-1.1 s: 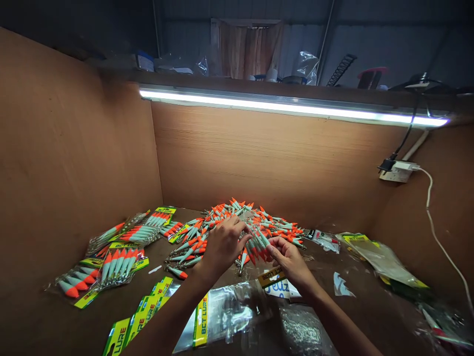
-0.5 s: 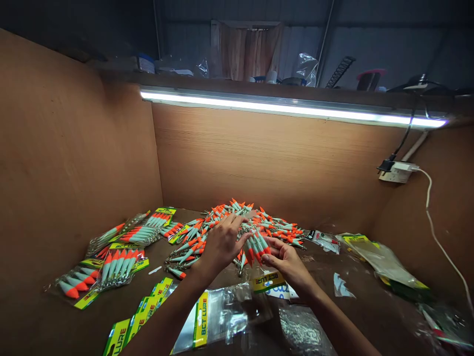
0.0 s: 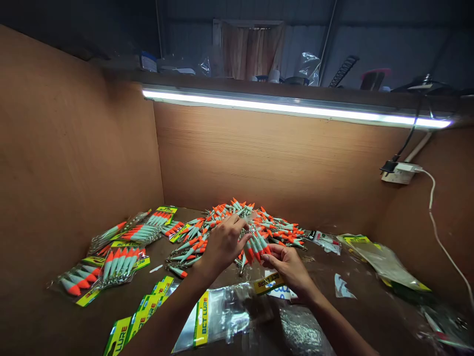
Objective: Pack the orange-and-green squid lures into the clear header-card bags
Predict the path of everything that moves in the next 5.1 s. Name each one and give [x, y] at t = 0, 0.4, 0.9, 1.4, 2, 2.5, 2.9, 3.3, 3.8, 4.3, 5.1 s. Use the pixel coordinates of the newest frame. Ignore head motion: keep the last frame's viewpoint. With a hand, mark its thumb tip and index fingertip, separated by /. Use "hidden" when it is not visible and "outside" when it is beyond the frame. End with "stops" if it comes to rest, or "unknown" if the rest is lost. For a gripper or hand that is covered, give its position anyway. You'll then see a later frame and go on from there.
clear bag with yellow-green header card: [261, 262] [261, 263] [261, 267] [260, 267] [261, 273] [257, 296] [244, 310] [183, 330] [158, 316] stops
white folded card with blue lettering: [283, 292] [283, 292] [283, 292] [283, 292] [283, 292] [283, 292] [283, 292] [280, 286] [273, 295] [239, 309] [225, 295]
bunch of orange-and-green squid lures: [256, 246] [255, 248] [254, 253] [256, 252] [255, 256] [241, 272] [236, 272] stops
left hand: [250, 234]/[248, 231] [253, 236]/[251, 229] [254, 238]/[255, 231] [256, 240]/[254, 242] [256, 242]/[254, 244] [230, 257]/[226, 265] [240, 283]/[242, 290] [215, 303]/[224, 272] [260, 345]/[257, 299] [245, 304]/[243, 280] [229, 338]/[238, 286]
right hand: [262, 255]/[257, 254] [261, 257]/[255, 249] [259, 260]/[253, 249] [261, 256]/[256, 248] [258, 262]/[254, 252] [255, 275]/[255, 262] [251, 283]/[248, 279] [276, 309]/[274, 291] [288, 321]/[293, 281] [293, 306]/[284, 293] [283, 327]/[278, 329]

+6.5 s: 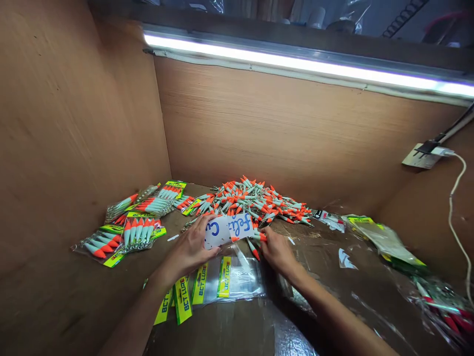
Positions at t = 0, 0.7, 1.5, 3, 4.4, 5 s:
white folded card with blue lettering: [228, 229] [229, 229] [242, 242] [230, 227] [243, 238] [238, 234]
row of orange-and-green squid lures: hidden hidden [255, 254] [241, 229] [254, 239] [248, 233]
left hand: [217, 246]/[219, 219] [217, 244]/[219, 218] [228, 257]/[232, 229] [220, 243]/[219, 218] [232, 256]/[233, 227] [227, 250]/[228, 223]
right hand: [265, 241]/[262, 237] [273, 240]/[270, 241] [269, 235]/[264, 228] [265, 239]/[264, 243] [273, 224]/[267, 221] [262, 246]/[265, 251]

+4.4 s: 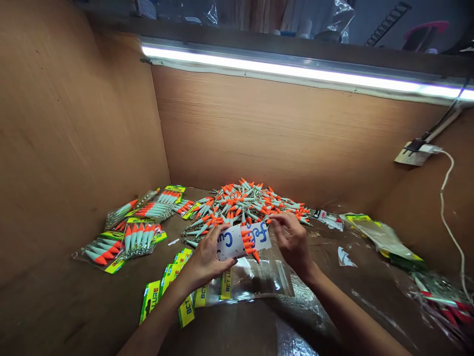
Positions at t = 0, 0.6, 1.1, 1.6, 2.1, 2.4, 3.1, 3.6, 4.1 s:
clear bag with yellow-green header card: [188, 299] [188, 299] [188, 299] [188, 299] [188, 299] [188, 299] [260, 266] [310, 259] [295, 294]
white folded card with blue lettering: [243, 239] [238, 236] [248, 248] [247, 259] [265, 289] [293, 313] [328, 299] [349, 305] [315, 325]
row of orange-and-green squid lures: [253, 240] [248, 234] [259, 248] [264, 261] [285, 271] [298, 276] [326, 289] [349, 305] [314, 325]
left hand: [232, 258]/[232, 229] [227, 252]/[227, 225] [236, 264]/[239, 233] [244, 276]/[251, 244] [272, 321]/[268, 262] [228, 269]/[223, 258] [239, 252]/[233, 264] [259, 259]/[268, 252] [264, 318]/[274, 302]
right hand: [271, 224]/[265, 221] [262, 247]/[264, 252] [279, 237]/[278, 238] [260, 244]/[260, 243] [276, 315]/[265, 261] [312, 327]/[283, 301] [328, 321]/[324, 282] [371, 344]/[359, 289] outside/[322, 310]

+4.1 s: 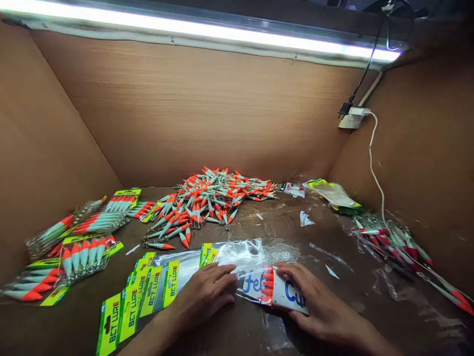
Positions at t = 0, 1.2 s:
clear bag with yellow-green header card: [230, 274] [219, 288]
row of orange-and-green squid lures: [272, 287] [252, 281]
left hand: [230, 296]/[238, 279] [251, 301]/[258, 300]
right hand: [299, 311]/[277, 273] [278, 311]/[257, 266]

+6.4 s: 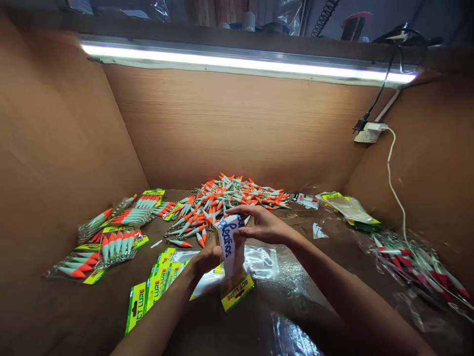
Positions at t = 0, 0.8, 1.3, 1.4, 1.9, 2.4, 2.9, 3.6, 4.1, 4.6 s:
clear bag with yellow-green header card: hidden [231, 272] [232, 270] [232, 271] [237, 264] [248, 249] [248, 250] [246, 247] [247, 252] [248, 252]
white folded card with blue lettering: [232, 244] [236, 220] [284, 213] [286, 226] [293, 223] stops
row of orange-and-green squid lures: hidden [231, 271] [232, 266] [232, 267] [237, 259] [250, 241] [247, 243] [246, 242] [248, 246] [249, 248]
right hand: [236, 234]/[227, 210] [250, 206]/[245, 194] [292, 201]/[292, 194] [289, 212]/[291, 202] [238, 266]/[237, 266] [248, 252]/[248, 250] [249, 248]/[250, 250] [247, 253]/[251, 254] [249, 252]/[253, 251] [251, 248]/[253, 250]

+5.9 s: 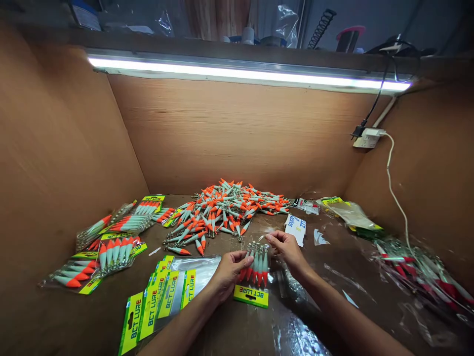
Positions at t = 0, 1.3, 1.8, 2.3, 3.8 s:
clear bag with yellow-green header card: [255, 272] [262, 282] [260, 284] [256, 286] [298, 306]
row of orange-and-green squid lures: [256, 266] [261, 276] [261, 277] [256, 278] [301, 297]
left hand: [255, 258]/[255, 260] [259, 269]/[253, 270] [259, 267]/[253, 261] [260, 269]/[253, 273] [309, 301]/[301, 297]
right hand: [268, 234]/[268, 237] [264, 246]/[260, 249] [264, 249]/[259, 250] [263, 251]/[261, 255] [318, 280]/[308, 276]

